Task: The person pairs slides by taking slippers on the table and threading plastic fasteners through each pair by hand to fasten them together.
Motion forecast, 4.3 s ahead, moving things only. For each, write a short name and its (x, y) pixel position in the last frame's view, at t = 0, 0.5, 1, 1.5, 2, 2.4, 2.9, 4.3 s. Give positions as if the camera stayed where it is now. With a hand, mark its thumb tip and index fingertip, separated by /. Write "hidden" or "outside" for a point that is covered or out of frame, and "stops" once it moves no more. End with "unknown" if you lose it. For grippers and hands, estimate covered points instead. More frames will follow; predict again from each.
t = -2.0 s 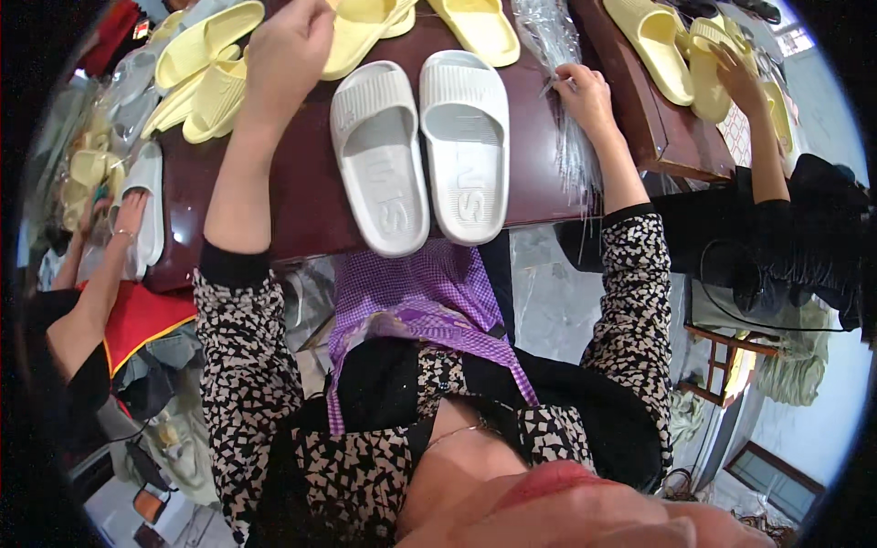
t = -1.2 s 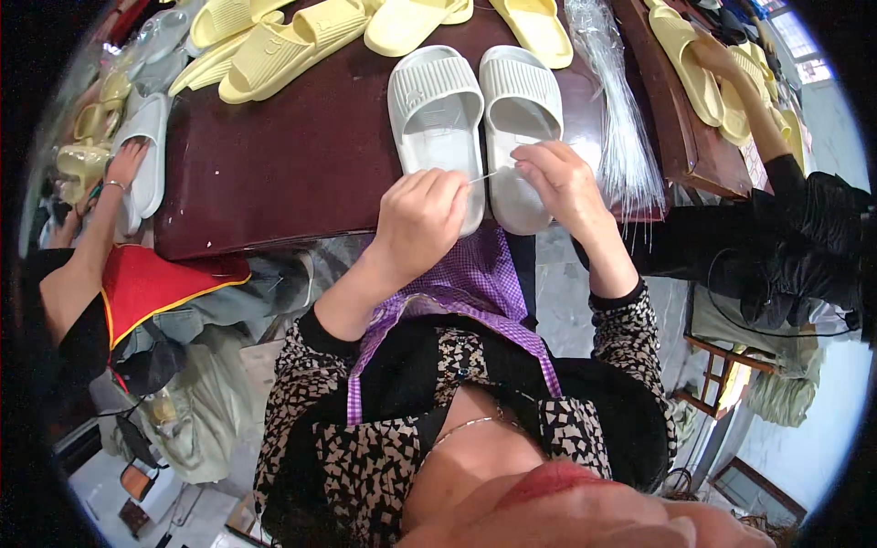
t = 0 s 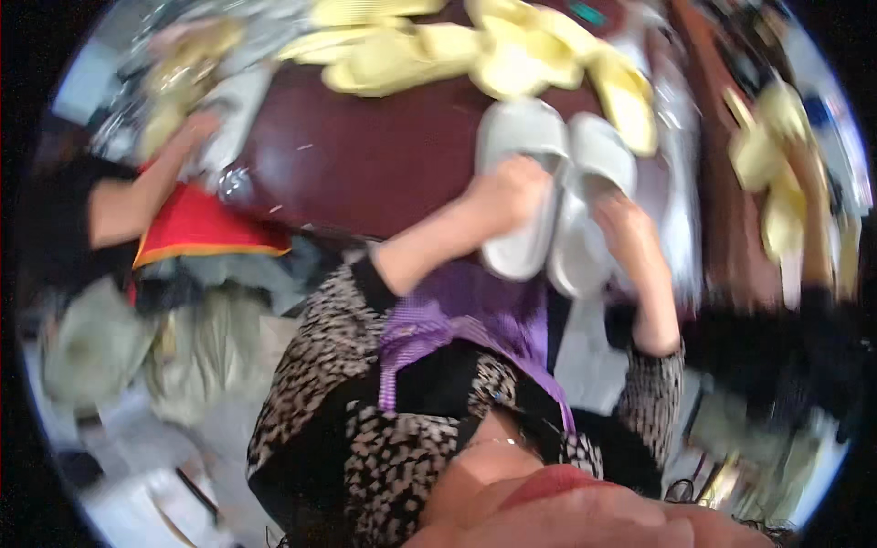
light gray slide: (518, 185) (473, 240) (483, 231) (487, 221) (488, 223) (487, 160) (517, 166) (517, 187)
light gray slide: (592, 203) (592, 203) (592, 203) (592, 203) (592, 203) (592, 203) (592, 203) (573, 214)
thin plastic fastener: hidden hidden hidden hidden hidden hidden (546, 93) (568, 84)
left hand: (536, 199)/(537, 195) (519, 235)/(514, 230) (528, 225)/(524, 222) (527, 216)/(522, 212) (529, 214)/(523, 211) (514, 154)/(515, 150) (533, 161)/(537, 156) (548, 88)/(552, 88)
right hand: (602, 215)/(601, 210) (632, 187)/(631, 185) (599, 141)/(618, 138) (610, 130)/(609, 120) (571, 116)/(568, 105) (530, 78)/(527, 80) (551, 88)/(548, 84) (570, 102)/(568, 101)

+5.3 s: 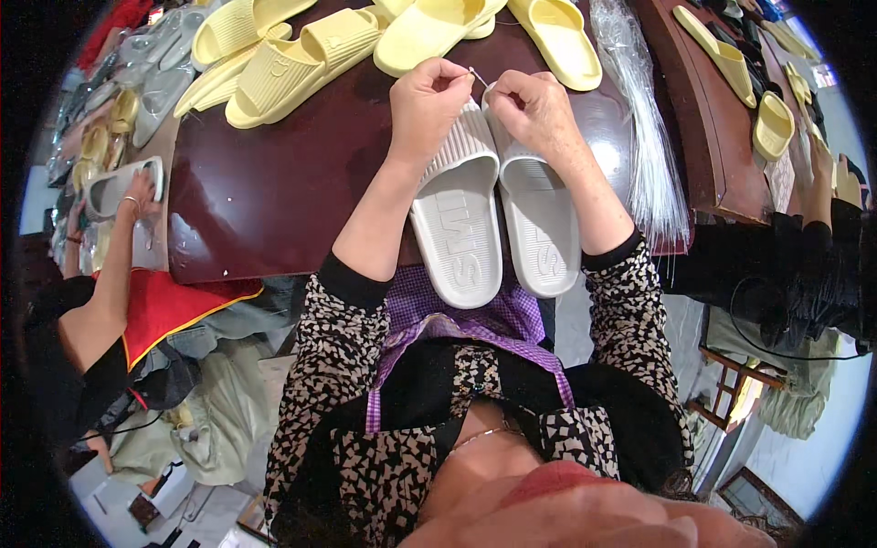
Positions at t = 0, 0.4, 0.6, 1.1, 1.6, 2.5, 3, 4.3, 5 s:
light gray slide: (456, 205) (456, 205) (457, 205) (455, 204) (455, 203) (454, 206) (454, 204) (486, 173) (743, 90)
light gray slide: (536, 200) (536, 199) (535, 200) (536, 200) (538, 199) (535, 203) (536, 202) (600, 147) (670, 36)
yellow slide: (428, 30) (428, 30) (428, 30) (428, 30) (428, 30) (428, 30) (428, 30) (441, 29) (480, 48)
left hand: (471, 78)/(470, 77) (466, 81)/(463, 81) (470, 85)/(468, 83) (475, 84)/(475, 82) (474, 78)/(478, 81) (475, 90)/(478, 89) (475, 90)/(479, 89) (411, 55)/(414, 58) (475, 91)/(471, 92)
right hand: (496, 96)/(497, 96) (496, 92)/(494, 91) (499, 94)/(499, 95) (504, 94)/(505, 96) (500, 96)/(500, 96) (498, 100)/(500, 103) (495, 97)/(492, 95) (584, 84)/(580, 69) (637, 25)/(637, 14)

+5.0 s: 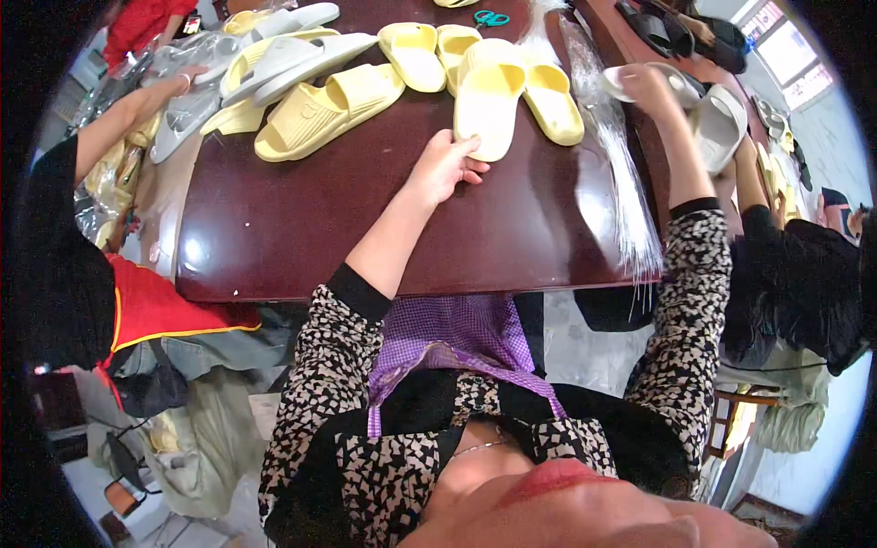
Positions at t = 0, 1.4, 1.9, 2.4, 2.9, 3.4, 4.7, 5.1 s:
yellow slide: (488, 99) (687, 147) (697, 147) (684, 160) stops
yellow slide: (551, 99) (715, 113) (703, 135) stops
light gray slide: (274, 66) (281, 63) (337, 80) (441, 171) (411, 185) (461, 180) stops
light gray slide: (326, 59) (329, 51) (405, 71) (529, 187) (569, 197) (533, 192) stops
thin plastic fastener: hidden hidden hidden hidden hidden hidden (624, 202) (598, 259)
left hand: (481, 138)/(477, 139) (235, 80)/(243, 82) (269, 114)/(276, 104) (363, 177)/(368, 165) (376, 89)/(379, 88) (486, 111)/(478, 97) (528, 167)/(534, 154) (581, 208)/(590, 199)
right hand: (624, 78)/(624, 67) (702, 119)/(706, 111) (663, 121)/(661, 103) (581, 166)/(570, 169) (600, 121)/(597, 120) (647, 148)/(648, 138) (625, 181)/(630, 168) (592, 233)/(598, 218)

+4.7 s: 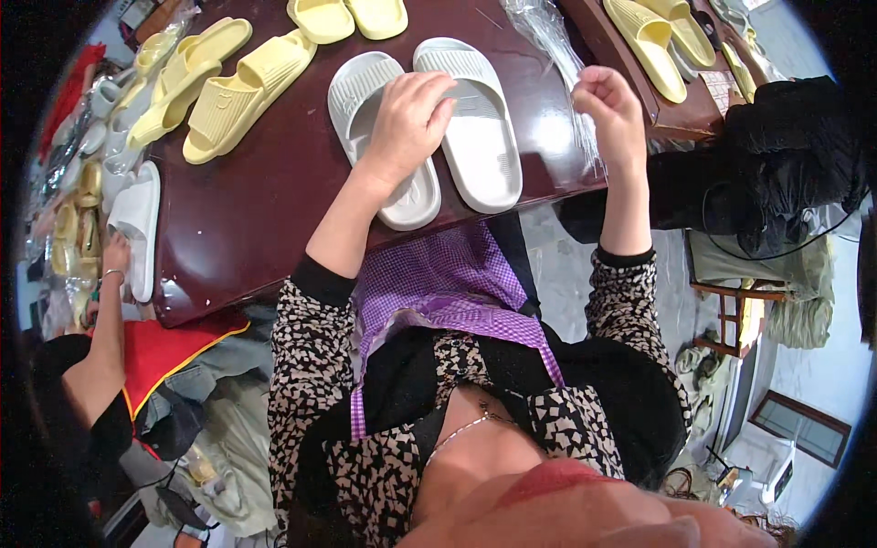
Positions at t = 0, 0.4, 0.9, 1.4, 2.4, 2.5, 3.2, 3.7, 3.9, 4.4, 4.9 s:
light gray slide: (381, 140) (381, 140) (381, 140) (381, 140) (381, 140) (381, 140) (375, 138) (385, 143) (396, 141) (413, 145) (404, 140)
thin plastic fastener: (581, 116) (562, 190) (518, 187) (459, 229) (458, 160) (446, 139) (421, 77) (404, 39) (370, 47) (378, 71) (364, 37)
left hand: (453, 103)/(456, 87) (527, 134)/(536, 122) (479, 201)/(478, 191) (429, 254)/(427, 247) (453, 193)/(445, 189) (441, 168)/(432, 168) (426, 124)/(418, 126) (437, 130)/(430, 129) (448, 131)/(441, 127) (464, 134)/(457, 131) (456, 126)/(449, 117)
right hand: (577, 91)/(580, 76) (548, 160)/(552, 142) (568, 165)/(558, 155) (510, 190)/(495, 183) (491, 131)/(479, 127) (474, 120)/(461, 109) (475, 52)/(487, 55) (418, 38)/(420, 35) (385, 53)/(386, 50) (383, 72)/(386, 73) (376, 49)/(378, 50)

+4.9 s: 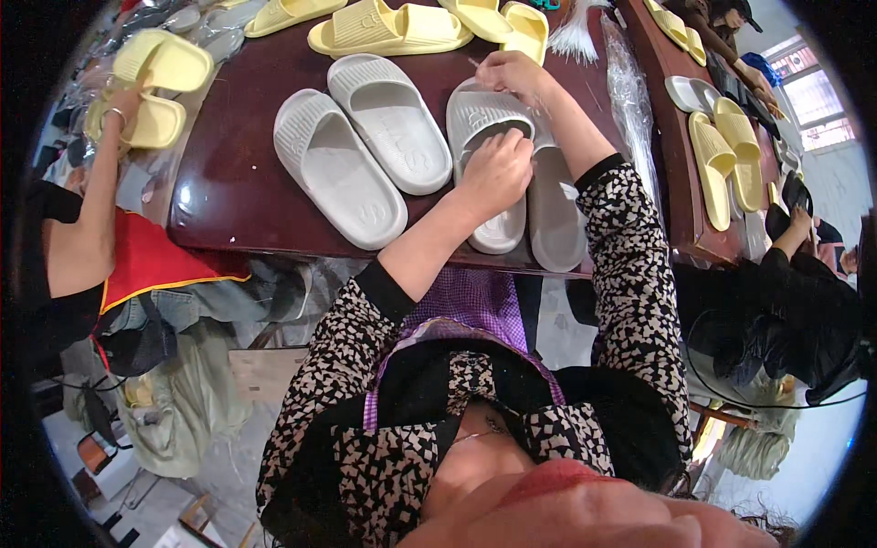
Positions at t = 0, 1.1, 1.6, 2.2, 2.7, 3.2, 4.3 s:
light gray slide: (491, 162) (479, 183) (480, 184) (472, 190) (448, 219) (449, 218) (678, 145)
light gray slide: (555, 189) (555, 189) (555, 189) (555, 189) (555, 189) (507, 206) (695, 204)
thin plastic fastener: (474, 63) (473, 79) (470, 84) (461, 94) (463, 118) (465, 104) hidden
light gray slide: (338, 169) (338, 169) (338, 169) (338, 169) (338, 169) (338, 169) (606, 148)
light gray slide: (389, 123) (389, 123) (389, 123) (389, 123) (389, 123) (389, 123) (620, 142)
left hand: (530, 165)/(527, 156) (462, 82)/(466, 84) (459, 78)/(465, 81) (456, 90)/(461, 90) (459, 112)/(462, 112) (448, 111)/(448, 103) (609, 75)/(611, 55)
right hand: (476, 76)/(477, 78) (485, 88)/(480, 94) (482, 93)/(481, 100) (471, 98)/(467, 100) (471, 120)/(466, 123) (495, 111)/(495, 104) (702, 113)/(703, 87)

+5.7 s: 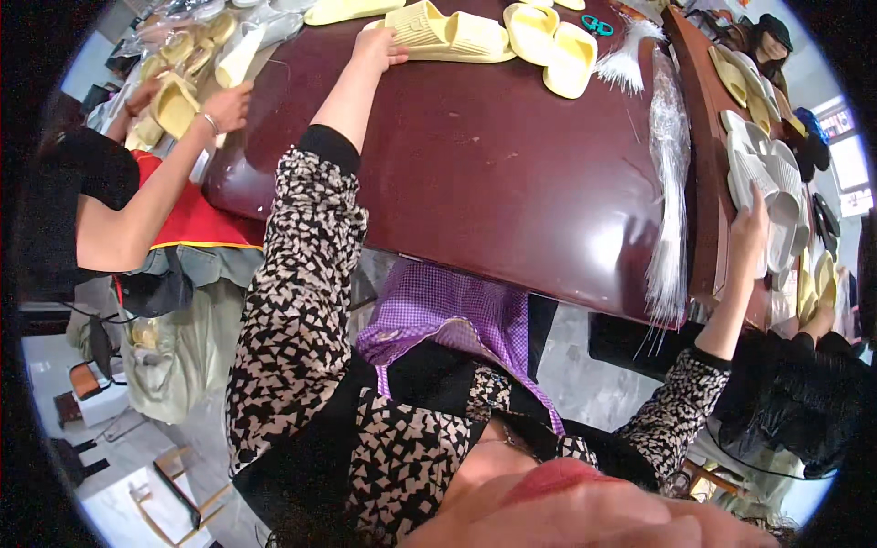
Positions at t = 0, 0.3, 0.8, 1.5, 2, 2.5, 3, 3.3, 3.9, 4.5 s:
yellow ribbed slide: (422, 33) (418, 45) (452, 118) (509, 146) (525, 163) (574, 178) stops
yellow ribbed slide: (476, 38) (482, 46) (532, 129) (625, 185) (612, 214) (634, 216) stops
left hand: (396, 28)/(396, 26) (396, 48)/(395, 49) (402, 133)/(406, 134) (440, 89)/(445, 86) (528, 92)/(522, 101) (548, 96)/(552, 89) (562, 108)/(569, 100) (558, 109)/(569, 102) (550, 105)/(558, 97) (541, 101)/(549, 92)
right hand: (749, 205)/(758, 179) (675, 186)/(677, 164) (583, 145)/(568, 138) (683, 163)/(673, 153) (630, 132)/(625, 134) (680, 156)/(680, 151) (697, 198)/(698, 190) (697, 196)/(702, 192) (691, 199)/(692, 192) (676, 207)/(675, 202)

